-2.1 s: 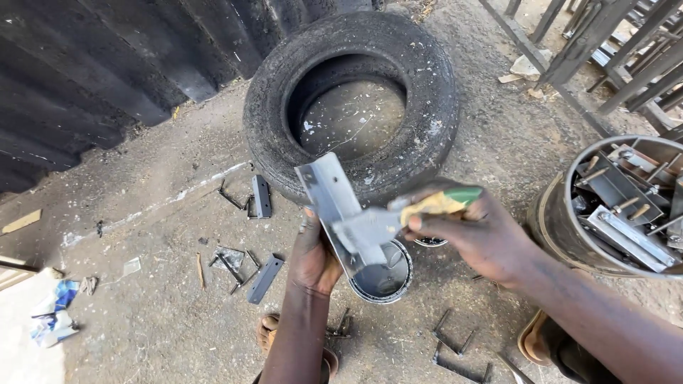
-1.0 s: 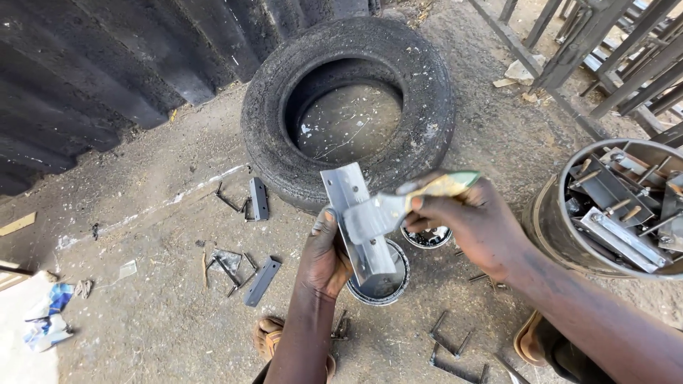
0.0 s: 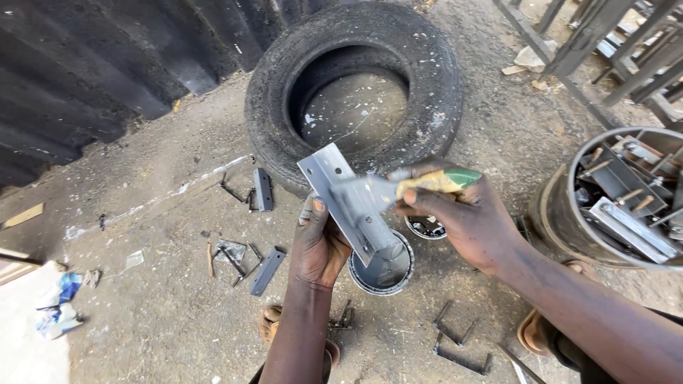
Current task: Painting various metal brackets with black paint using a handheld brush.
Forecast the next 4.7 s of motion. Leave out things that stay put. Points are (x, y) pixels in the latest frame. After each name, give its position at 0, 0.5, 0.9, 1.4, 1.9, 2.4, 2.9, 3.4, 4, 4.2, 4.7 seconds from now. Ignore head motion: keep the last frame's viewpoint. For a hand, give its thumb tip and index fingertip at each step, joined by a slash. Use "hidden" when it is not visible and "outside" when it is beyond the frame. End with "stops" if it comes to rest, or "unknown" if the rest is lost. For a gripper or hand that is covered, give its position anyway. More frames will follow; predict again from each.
paintbrush with green and yellow handle: (406, 188) (399, 214) (403, 218) (402, 216) (403, 206) (415, 210) (407, 223) (439, 162) (477, 139) (469, 148) (451, 148)
grey angle bracket with holes: (347, 204) (318, 197) (325, 199) (320, 198) (324, 197) (343, 199) (338, 201) (387, 229) (384, 222) (394, 223) (382, 215)
left hand: (318, 200)/(324, 190) (292, 203)/(295, 179) (303, 202)/(309, 187) (298, 202)/(301, 182) (298, 198)/(304, 183) (322, 196)/(318, 192) (322, 194)/(318, 194) (371, 216)/(372, 208) (384, 235)/(377, 214) (394, 242)/(387, 218) (372, 218)/(363, 200)
right hand: (408, 199)/(393, 186) (409, 233)/(394, 211) (410, 230)/(396, 209) (412, 237)/(398, 218) (410, 224)/(393, 198) (412, 225)/(400, 208) (419, 235)/(409, 215) (437, 180)/(430, 162) (484, 142)/(475, 138) (474, 150)/(460, 146) (447, 164)/(443, 143)

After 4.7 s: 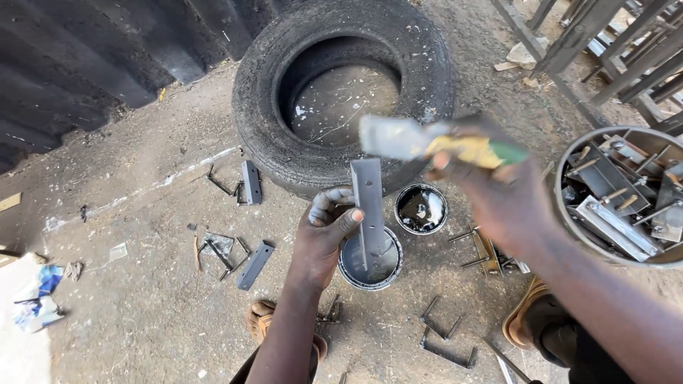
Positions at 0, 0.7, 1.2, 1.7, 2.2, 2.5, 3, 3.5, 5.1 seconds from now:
paintbrush with green and yellow handle: (440, 145) (398, 199) (392, 215) (390, 246) (396, 208) (386, 233) (372, 252) (412, 193) (488, 171)
grey angle bracket with holes: (369, 211) (311, 189) (324, 196) (347, 204) (338, 207) (303, 200) (303, 199) (306, 201) (426, 335)
left hand: (358, 215)/(350, 196) (293, 189)/(285, 184) (308, 192)/(307, 190) (328, 201)/(330, 196) (313, 197)/(319, 189) (270, 193)/(286, 189) (267, 196)/(284, 199) (270, 193)/(284, 194) (420, 351)/(414, 328)
right hand: (435, 161)/(432, 139) (403, 217)/(383, 193) (398, 226)/(383, 206) (389, 251)/(370, 239) (401, 229)/(383, 205) (391, 251)/(374, 230) (379, 261)/(356, 251) (413, 212)/(400, 188) (493, 184)/(480, 175)

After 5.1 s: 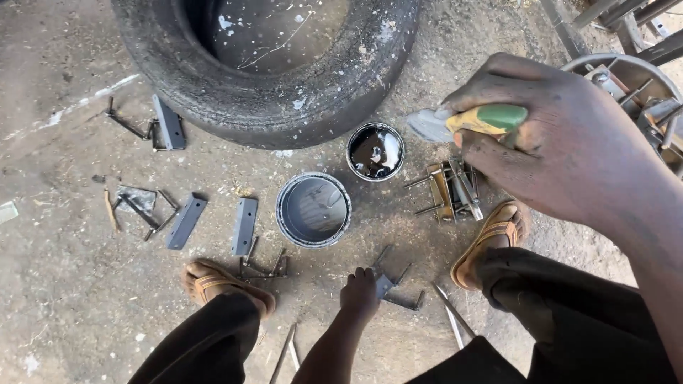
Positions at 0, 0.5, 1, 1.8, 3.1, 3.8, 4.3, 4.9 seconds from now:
paintbrush with green and yellow handle: (464, 122) (626, 69) (473, 117) (313, 168) (351, 163) (376, 238) (407, 256) (430, 182)
grey angle bracket with holes: (382, 286) (365, 290) stops
steel angle bracket with holes: (467, 194) (467, 194) (490, 183) (66, 249) (269, 196) (176, 163) (151, 167) (155, 158)
dark metal U-bolt pieces: hidden hidden hidden (202, 202) (313, 147) (369, 223) (397, 202) (419, 187)
left hand: (375, 301)/(370, 280) (445, 218)/(442, 217) (479, 198)/(471, 196) (131, 182)/(171, 193) (301, 164)/(308, 161) (191, 152)/(192, 145) (172, 154)/(175, 145) (155, 162)/(160, 148)
right hand: (468, 140)/(452, 126) (576, 88)/(587, 59) unknown

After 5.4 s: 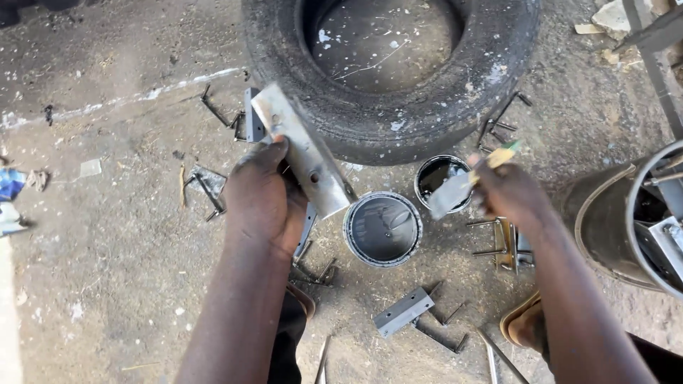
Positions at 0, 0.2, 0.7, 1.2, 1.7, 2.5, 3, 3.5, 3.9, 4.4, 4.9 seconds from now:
paintbrush with green and yellow handle: (473, 179) (402, 217) (382, 212) (422, 200) (528, 151) (628, 133) (487, 280) (550, 214) (522, 209) (543, 239) (620, 124)
steel angle bracket with holes: (304, 149) (285, 148) (246, 141) (303, 157) (426, 204) (426, 206) (388, 156) (413, 177) (414, 189) (410, 181) (464, 224)
left hand: (282, 144)/(289, 131) (264, 140)/(270, 136) (230, 136)/(239, 130) (272, 137)/(299, 141) (406, 175)/(429, 170) (412, 176)/(430, 173) (359, 137)/(392, 150) (386, 149)/(409, 145) (394, 160)/(420, 156) (393, 152)/(416, 155) (455, 251)/(478, 205)
right hand: (472, 158)/(470, 187) (395, 211)/(409, 217) (378, 220)/(390, 230) (422, 200)/(426, 201) (529, 167)/(516, 155) (576, 158)/(587, 120) (483, 272)/(460, 236) (509, 218)/(505, 180) (506, 233)/(494, 203) (524, 250)/(514, 207) (610, 149)/(593, 143)

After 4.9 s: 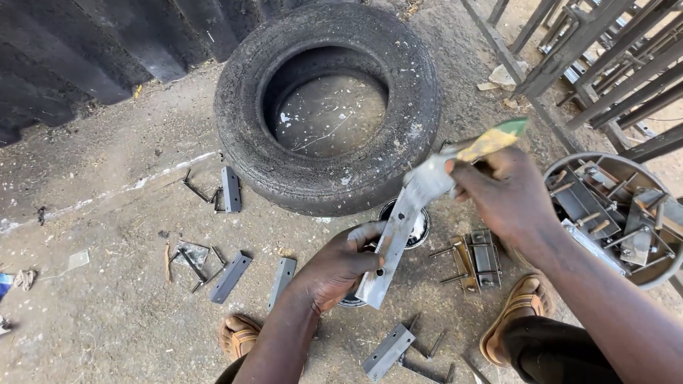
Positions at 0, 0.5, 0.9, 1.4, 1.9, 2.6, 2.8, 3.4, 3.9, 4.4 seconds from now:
paintbrush with green and yellow handle: (461, 159) (447, 179) (483, 146) (418, 215) (402, 239) (454, 183) (422, 196) (458, 174) (409, 218) (465, 175)
steel angle bracket with holes: (390, 245) (384, 235) (386, 232) (366, 211) (368, 217) (381, 206) (366, 190) (344, 180) stops
left hand: (384, 267)/(400, 229) (384, 252)/(391, 219) (383, 250)/(394, 214) (367, 230)/(365, 196) (314, 186)/(359, 188) (335, 199)/(355, 197) (326, 194)/(348, 192) (294, 191)/(310, 182) (295, 189)/(309, 181) (296, 185)/(313, 180)
right hand: (458, 176)/(453, 173) (443, 193)/(437, 184) (460, 162)/(453, 147) (413, 218)/(399, 188) (400, 258)/(376, 225) (431, 202)/(427, 169) (408, 205)/(407, 183) (433, 181)/(432, 166) (403, 229)/(391, 202) (445, 184)/(440, 164)

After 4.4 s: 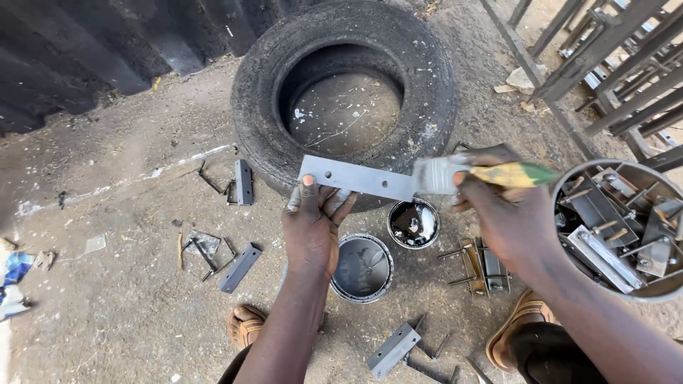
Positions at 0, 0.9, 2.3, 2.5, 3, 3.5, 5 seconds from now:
paintbrush with green and yellow handle: (480, 176) (459, 192) (476, 169) (492, 171) (503, 193) (453, 255) (455, 244)
steel angle bracket with holes: (357, 178) (345, 175) (429, 304) (444, 295) (430, 300) (413, 270) (397, 245)
left hand: (309, 180)/(326, 175) (295, 177)/(312, 171) (424, 262)/(433, 275) (428, 251)/(444, 269) (395, 233)/(432, 269) (380, 221)/(417, 237) (387, 207)/(403, 210)
right hand: (459, 184)/(455, 164) (444, 199)/(434, 185) (463, 171)/(452, 158) (481, 180)/(466, 167) (496, 204)/(480, 204) (464, 263)/(427, 241) (436, 229)/(423, 229)

